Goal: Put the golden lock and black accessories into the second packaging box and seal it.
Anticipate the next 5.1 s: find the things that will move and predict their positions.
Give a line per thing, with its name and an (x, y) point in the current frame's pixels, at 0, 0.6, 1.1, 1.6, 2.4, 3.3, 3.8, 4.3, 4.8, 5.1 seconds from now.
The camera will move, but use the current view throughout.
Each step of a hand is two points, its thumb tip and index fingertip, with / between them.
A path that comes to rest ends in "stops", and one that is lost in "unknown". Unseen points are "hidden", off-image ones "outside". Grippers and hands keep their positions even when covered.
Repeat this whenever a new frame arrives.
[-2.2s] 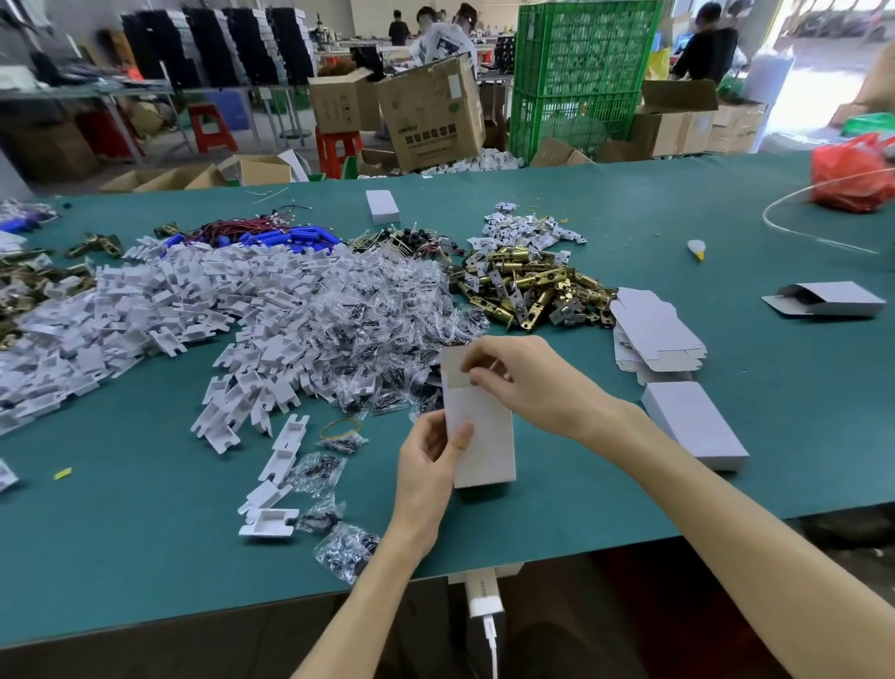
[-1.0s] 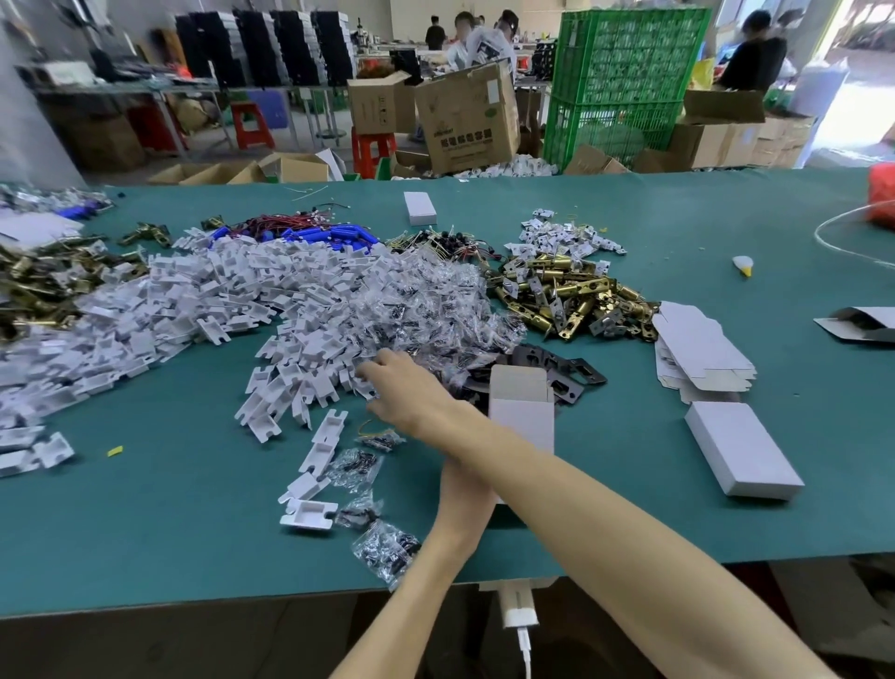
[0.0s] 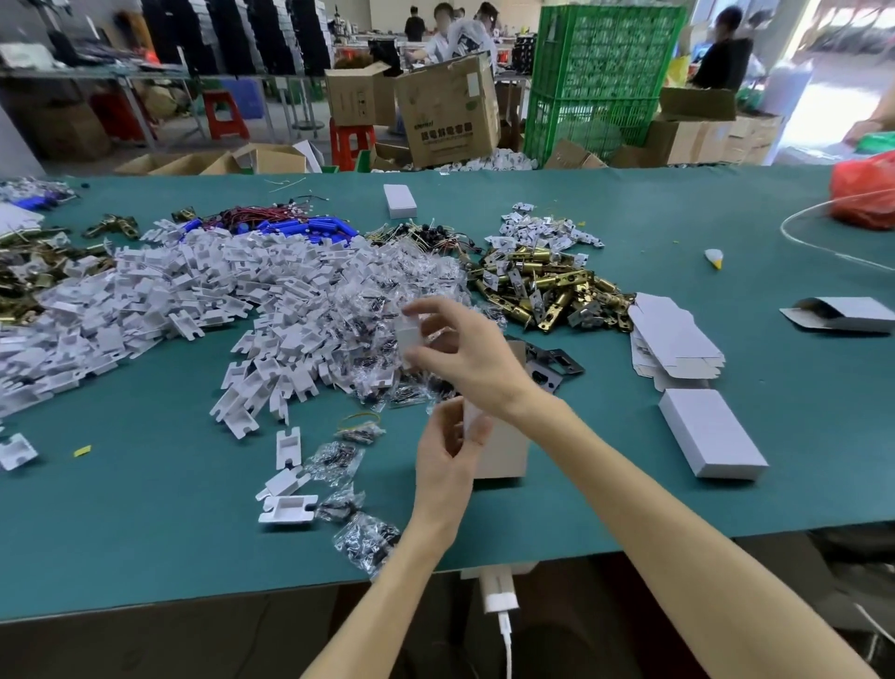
white packaging box: (499, 437) (498, 424) (502, 431) (468, 418) (487, 421) (493, 419) stops
white plastic strike box: (410, 336) (498, 359) hidden hidden hidden hidden hidden hidden hidden hidden
black strike plate: hidden hidden hidden hidden hidden hidden (542, 392) (537, 401) (547, 401) (558, 403)
left hand: (485, 412)/(478, 404) (480, 413)/(477, 418) (488, 417)/(483, 423) (448, 406)/(454, 419) (476, 412)/(465, 414) (484, 417)/(471, 407) stops
right hand: (411, 352)/(409, 310) (494, 348)/(501, 341) (504, 363)/(505, 369) (530, 363)/(528, 348) (521, 397)/(524, 381) (546, 398)/(530, 398) (546, 407)/(533, 383) (528, 384)/(530, 391) (557, 398)/(550, 386) (570, 396)/(560, 377)

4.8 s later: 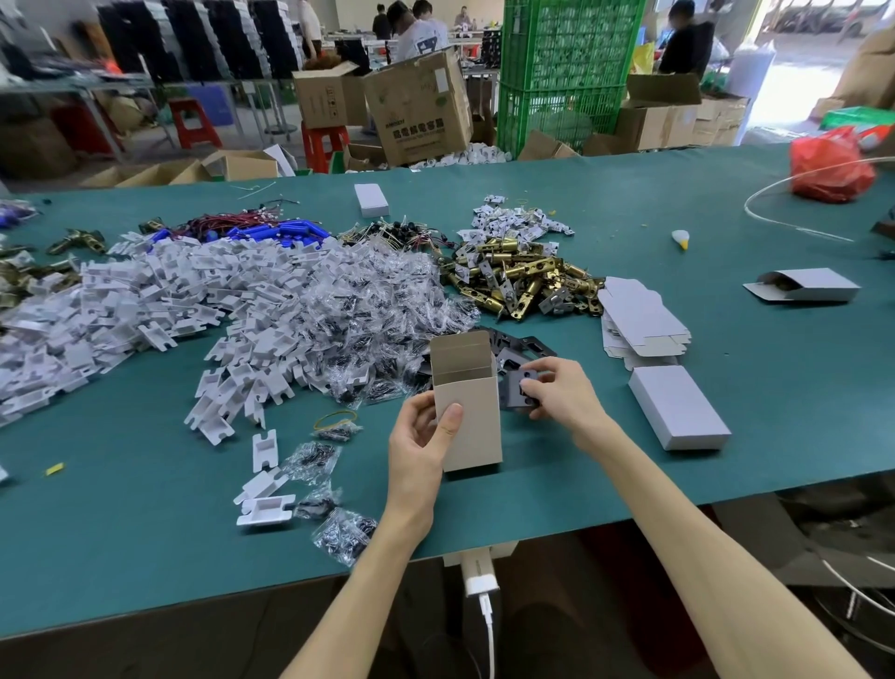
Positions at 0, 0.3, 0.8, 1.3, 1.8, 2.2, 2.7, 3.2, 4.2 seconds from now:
white packaging box: (467, 407) (467, 407) (467, 418) (467, 417) (468, 418) (469, 419) (468, 420) (468, 421) (481, 391)
black strike plate: (520, 388) (531, 389) (529, 343) (479, 337) (448, 363) (457, 369) hidden hidden hidden
left hand: (459, 408)/(446, 398) (458, 408)/(445, 399) (457, 408)/(445, 407) (456, 406)/(445, 406) (455, 405)/(444, 400) (458, 406)/(444, 400) (458, 405)/(445, 401) (457, 404)/(445, 400) (472, 433)/(457, 404)
right hand: (529, 383)/(523, 373) (541, 381)/(532, 363) (533, 341)/(526, 341) (478, 332)/(477, 314) (451, 361)/(455, 351) (475, 359)/(443, 361) (474, 367)/(450, 379) (455, 371)/(466, 383) (393, 385)/(380, 388)

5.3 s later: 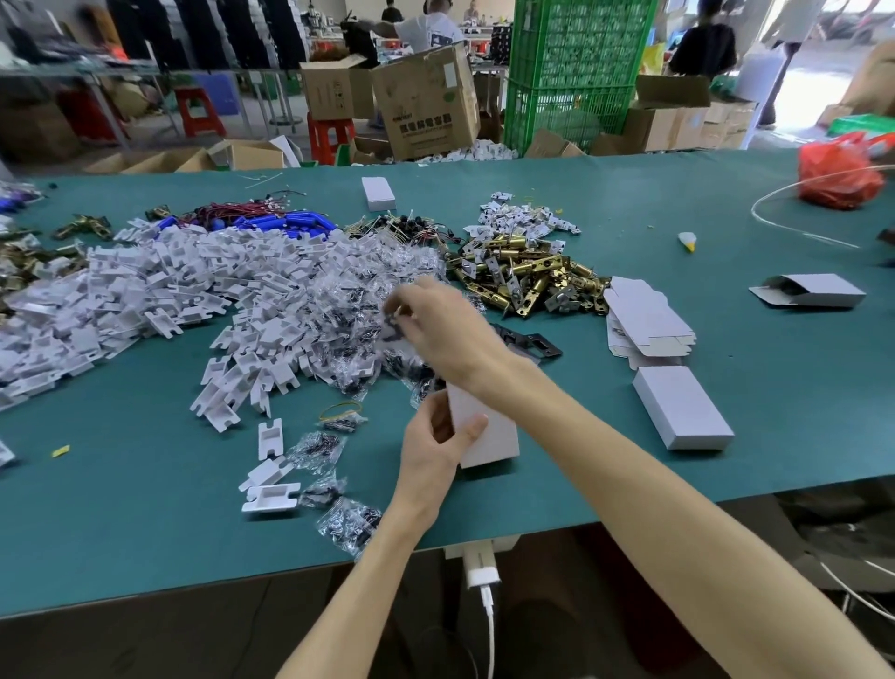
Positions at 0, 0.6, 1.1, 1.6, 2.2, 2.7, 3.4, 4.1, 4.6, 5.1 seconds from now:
white packaging box: (485, 424) (481, 408) (481, 407) (480, 406) (474, 436) (474, 460) (476, 462) (480, 468) (480, 476) (484, 479)
small clear bag of screws: (393, 326) (474, 362) hidden hidden hidden hidden hidden hidden hidden hidden
left hand: (482, 417)/(466, 397) (486, 413)/(435, 358) (483, 412)/(441, 354) (480, 413)/(447, 358) (462, 403)/(453, 392) (452, 402)/(453, 418) (452, 407)/(470, 410) (457, 398)/(467, 410) (459, 409)/(465, 409) (463, 418)/(467, 415)
right hand: (403, 315)/(390, 314) (483, 347)/(468, 355) (483, 355)/(483, 370) (491, 378)/(495, 348) (485, 397)/(482, 392) (489, 404)/(483, 419) (488, 407)/(477, 414) (486, 405)/(482, 412) (486, 405)/(483, 418) (490, 415)/(485, 417)

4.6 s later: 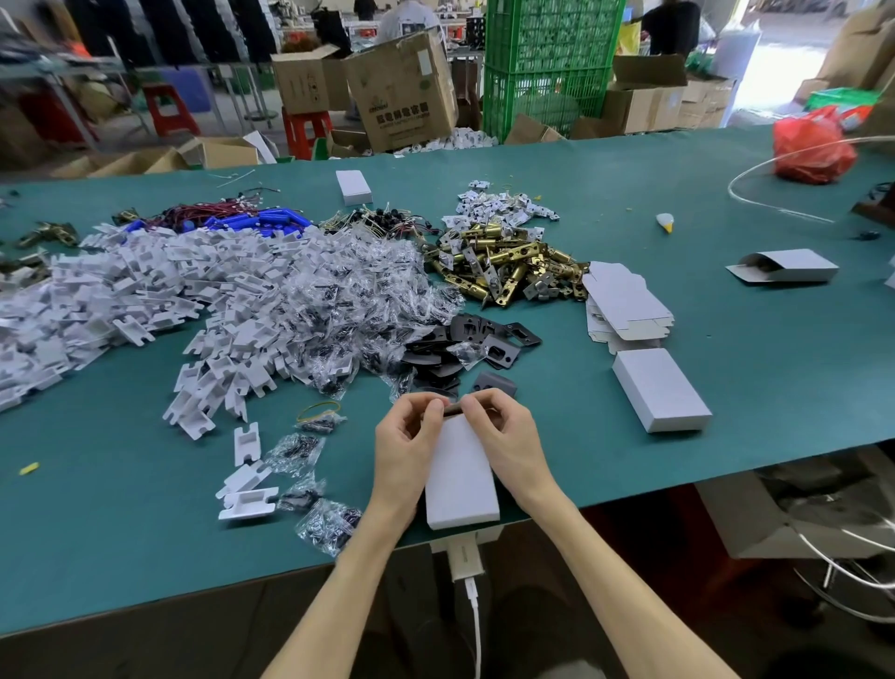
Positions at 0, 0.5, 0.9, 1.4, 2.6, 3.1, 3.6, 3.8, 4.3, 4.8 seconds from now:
white packaging box: (460, 469) (466, 472) (464, 470) (467, 459) (476, 454) (477, 453) (480, 439) (531, 425) (588, 427) (658, 402)
white packaging box: (661, 389) (661, 389) (661, 389) (661, 389) (661, 389) (661, 389) (661, 389) (661, 389) (661, 389) (696, 379)
right hand: (464, 398)/(461, 411) (469, 407)/(463, 410) (464, 398)/(460, 405) (464, 409)/(473, 395) (477, 400)/(480, 393) (477, 397)/(477, 394) (450, 460)/(460, 389) (506, 439)/(517, 376) (468, 412)/(496, 375) (582, 372)/(589, 357)

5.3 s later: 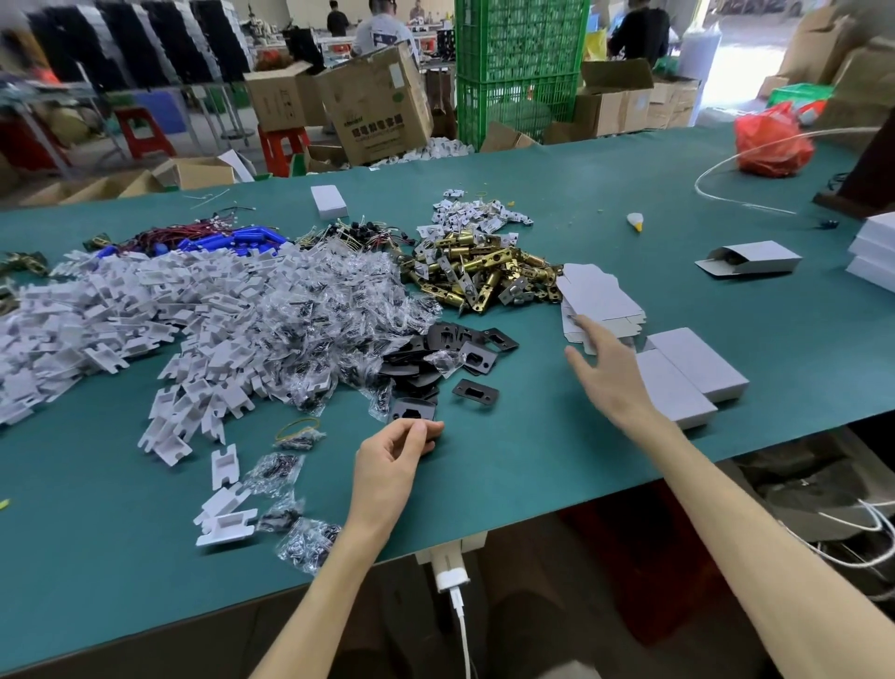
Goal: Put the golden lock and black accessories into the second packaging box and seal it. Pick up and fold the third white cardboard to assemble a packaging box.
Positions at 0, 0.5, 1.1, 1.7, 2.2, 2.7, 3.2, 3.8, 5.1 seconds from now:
white cardboard box blank: (600, 298) (593, 293) (394, 410) (382, 413) (374, 420) (405, 405) (408, 402) (408, 407) (426, 448)
left hand: (419, 424)/(438, 424) (420, 422)/(438, 426) (382, 408)/(411, 416) (380, 403)/(406, 405) (371, 405)/(378, 408) (391, 416)/(398, 419) (395, 414)/(409, 428) (386, 411)/(413, 419) (430, 416)/(417, 418)
right hand: (569, 352)/(577, 322) (615, 333)/(605, 330) (465, 408)/(456, 399) (450, 423)/(436, 419) (419, 443)/(409, 426) (448, 423)/(453, 400) (450, 418)/(456, 388) (445, 415)/(453, 391) (445, 413)/(433, 424)

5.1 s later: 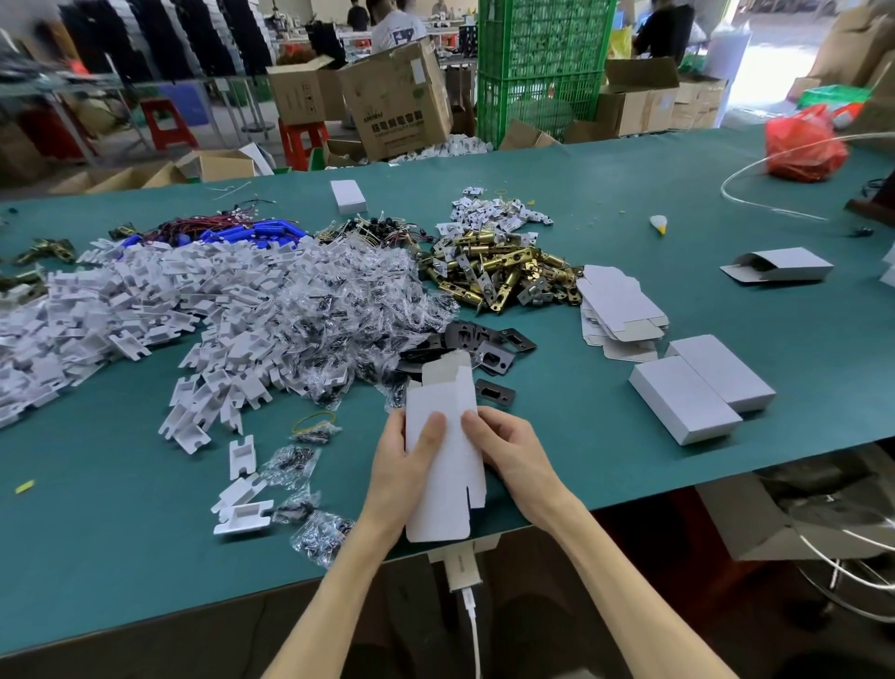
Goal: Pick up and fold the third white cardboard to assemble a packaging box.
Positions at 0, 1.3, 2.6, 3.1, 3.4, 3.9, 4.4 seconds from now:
white cardboard box blank: (445, 448) (448, 429) (453, 471) (463, 485) (463, 486) (469, 486) (474, 484)
left hand: (448, 415)/(434, 417) (416, 414)/(430, 428) (424, 413)/(426, 409) stops
right hand: (463, 413)/(450, 423) (471, 419)/(467, 411) (466, 412)/(454, 401) (472, 413)/(457, 416) (471, 412)/(456, 415) (473, 409)/(455, 413) (471, 409)/(466, 412)

